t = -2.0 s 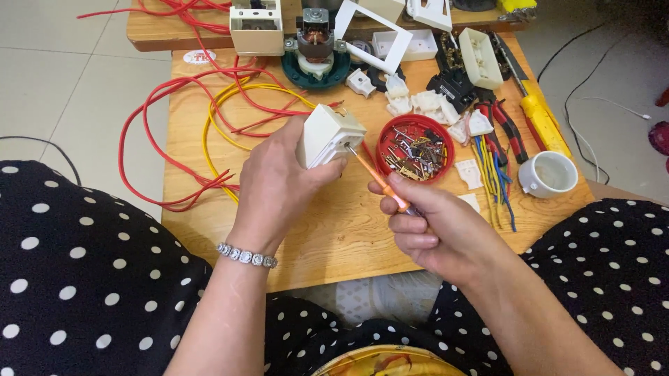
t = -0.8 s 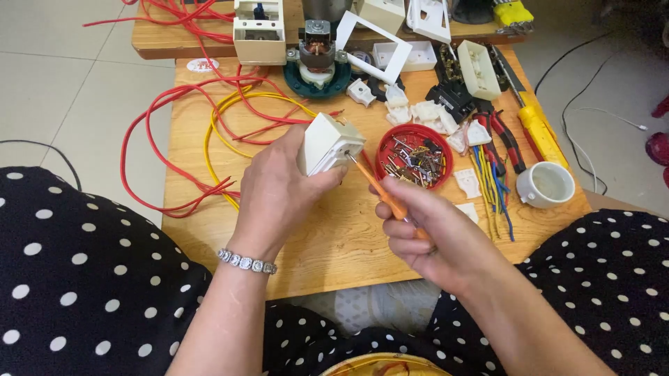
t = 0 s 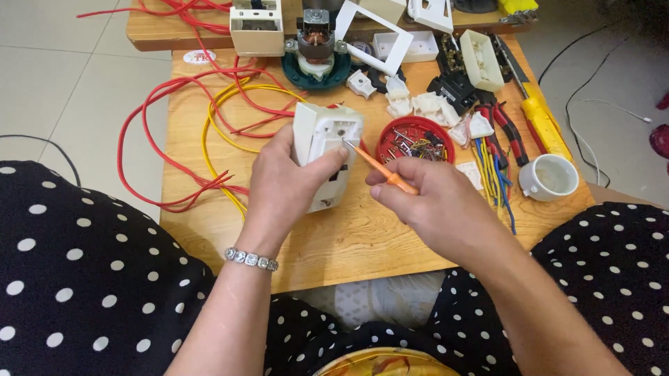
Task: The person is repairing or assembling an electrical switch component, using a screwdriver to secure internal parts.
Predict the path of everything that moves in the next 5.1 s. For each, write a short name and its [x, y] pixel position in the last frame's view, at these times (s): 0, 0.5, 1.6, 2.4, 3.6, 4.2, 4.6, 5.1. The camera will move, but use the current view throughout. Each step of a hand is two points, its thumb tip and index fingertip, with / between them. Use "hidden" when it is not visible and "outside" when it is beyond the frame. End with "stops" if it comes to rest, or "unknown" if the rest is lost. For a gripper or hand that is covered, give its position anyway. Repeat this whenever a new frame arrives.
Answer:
white switch box with black toggle: [326, 149] [327, 153] [323, 146] [326, 143] [312, 144] [329, 150] [354, 140] [387, 157]
orange screwdriver: [390, 175] [390, 155] [385, 165] [383, 180] [401, 177] [378, 203] [410, 203] [439, 158]
left hand: [338, 157]/[320, 139] [328, 131]/[322, 132] [337, 153]/[312, 132] [340, 163]/[312, 134] [310, 124]/[303, 124] [308, 123]/[310, 136] [307, 115]/[317, 134] [315, 127]/[363, 162]
right hand: [379, 193]/[375, 192] [379, 154]/[372, 159] [388, 183]/[384, 159] [395, 172]/[374, 179] [386, 181]/[393, 173] [344, 180]/[357, 183] [377, 162]/[386, 163] [418, 135]/[426, 138]

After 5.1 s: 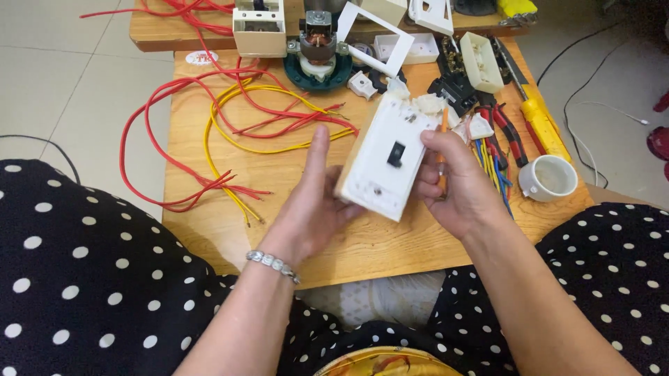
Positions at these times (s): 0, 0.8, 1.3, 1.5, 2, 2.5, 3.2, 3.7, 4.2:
white switch box with black toggle: [390, 156] [353, 180] [328, 146] [328, 145] [330, 138] stops
orange screwdriver: [442, 157] [415, 151] [399, 164] [396, 166] [394, 165] [394, 167] [400, 173] [401, 173] [396, 170]
left hand: [319, 125]/[365, 161] [373, 165]/[355, 160] [343, 150]/[313, 123] [345, 152]/[313, 121] [346, 152]/[314, 122] [347, 154]/[316, 126] [349, 156]/[316, 125] [346, 157]/[314, 131] [347, 153]/[314, 124]
right hand: [421, 133]/[428, 137] [383, 155]/[392, 133] [403, 179]/[387, 154] [401, 182]/[387, 156] [406, 182]/[391, 159] [411, 178]/[389, 157] [394, 186]/[401, 169] [400, 190]/[406, 176] [400, 180]/[400, 187]

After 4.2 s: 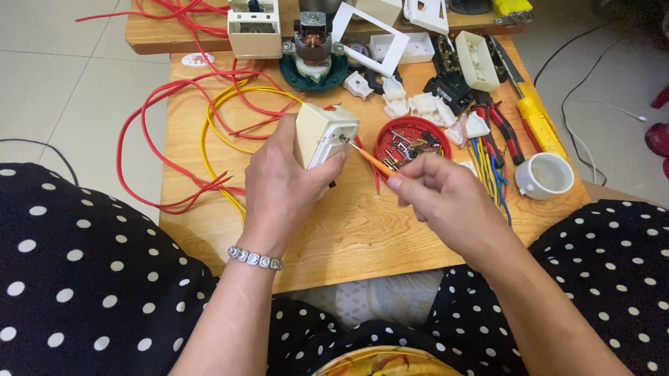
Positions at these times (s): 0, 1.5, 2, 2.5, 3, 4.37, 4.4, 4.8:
right hand: [394, 183]/[394, 189] [399, 181]/[394, 185] [393, 198]/[407, 168] [397, 190]/[404, 177] [405, 166]/[405, 195] [408, 169]/[397, 183] [409, 167]/[396, 186] [405, 177]/[403, 182]

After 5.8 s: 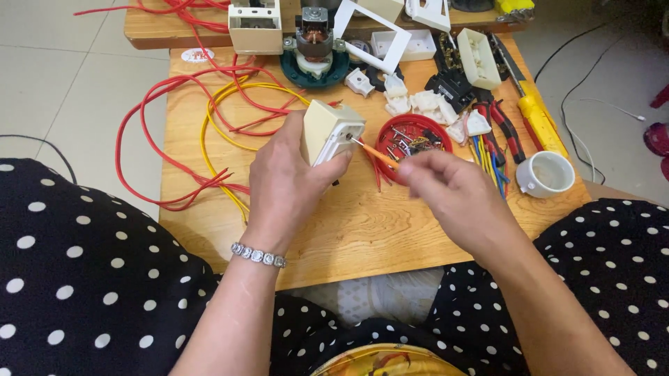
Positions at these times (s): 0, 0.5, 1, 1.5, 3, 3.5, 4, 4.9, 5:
right hand: [406, 173]/[399, 174] [396, 189]/[409, 168] [402, 179]/[407, 172] [409, 169]/[408, 175] [416, 162]/[404, 193] [398, 179]/[397, 168] [395, 187]/[397, 159] [401, 176]/[389, 167] [402, 177]/[388, 169]

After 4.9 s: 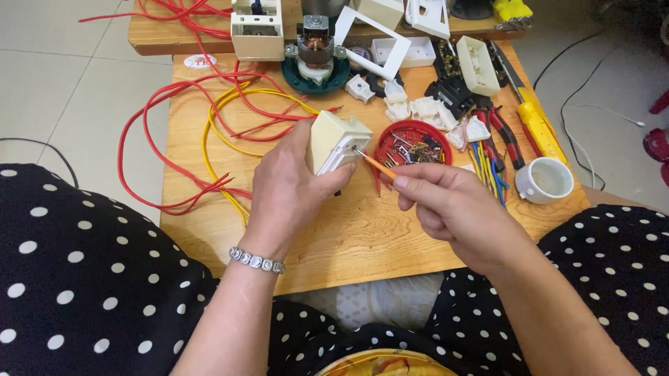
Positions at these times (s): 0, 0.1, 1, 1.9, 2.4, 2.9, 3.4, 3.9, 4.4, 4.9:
white switch box with black toggle: [338, 144] [337, 145] [326, 161] [355, 169] [342, 167] [341, 169] [332, 160] [330, 151] [332, 144] [337, 146]
orange screwdriver: [394, 176] [394, 177] [416, 163] [409, 171] [396, 169] [393, 172] [407, 160] [385, 159] [387, 162] [391, 175]
left hand: [354, 169]/[324, 133] [354, 170]/[324, 133] [323, 141]/[326, 135] [309, 131]/[342, 141] [297, 128]/[316, 137] [301, 128]/[314, 135] [356, 146]/[310, 125] [347, 156]/[304, 113] [345, 165]/[314, 117] [345, 173]/[318, 131]
right hand: [400, 179]/[388, 171] [401, 181]/[388, 173] [409, 165]/[403, 155] [382, 172]/[383, 148] [376, 174]/[371, 141] [369, 180]/[367, 144] [390, 167]/[393, 133] [386, 173]/[377, 150] [390, 174]/[385, 154] [397, 173]/[381, 175]

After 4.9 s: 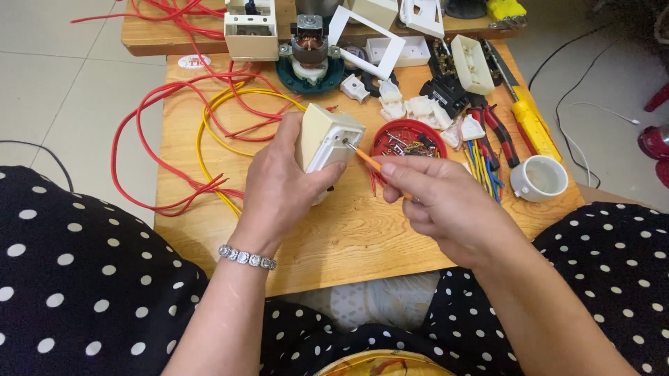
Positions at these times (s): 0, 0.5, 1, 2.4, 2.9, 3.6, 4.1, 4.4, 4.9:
white switch box with black toggle: [329, 142] [335, 141] [317, 148] [313, 140] [320, 139] [323, 138] [324, 143] stops
orange screwdriver: [384, 171] [395, 181] [384, 182] [380, 153] [378, 151] [385, 156] [383, 166] [380, 166] [373, 162]
left hand: [338, 169]/[310, 127] [346, 168]/[317, 127] [314, 129]/[301, 130] [330, 157]/[299, 120] [335, 163]/[305, 122] [335, 168]/[306, 122] [327, 180]/[307, 131] [326, 183]/[307, 136] [330, 176]/[304, 138]
right hand: [390, 169]/[374, 171] [403, 170]/[372, 174] [356, 183]/[360, 190] [380, 168]/[373, 144] [382, 164]/[373, 147] [386, 168]/[380, 147] [383, 177]/[380, 160] [385, 177]/[379, 165] [380, 170]/[368, 159]

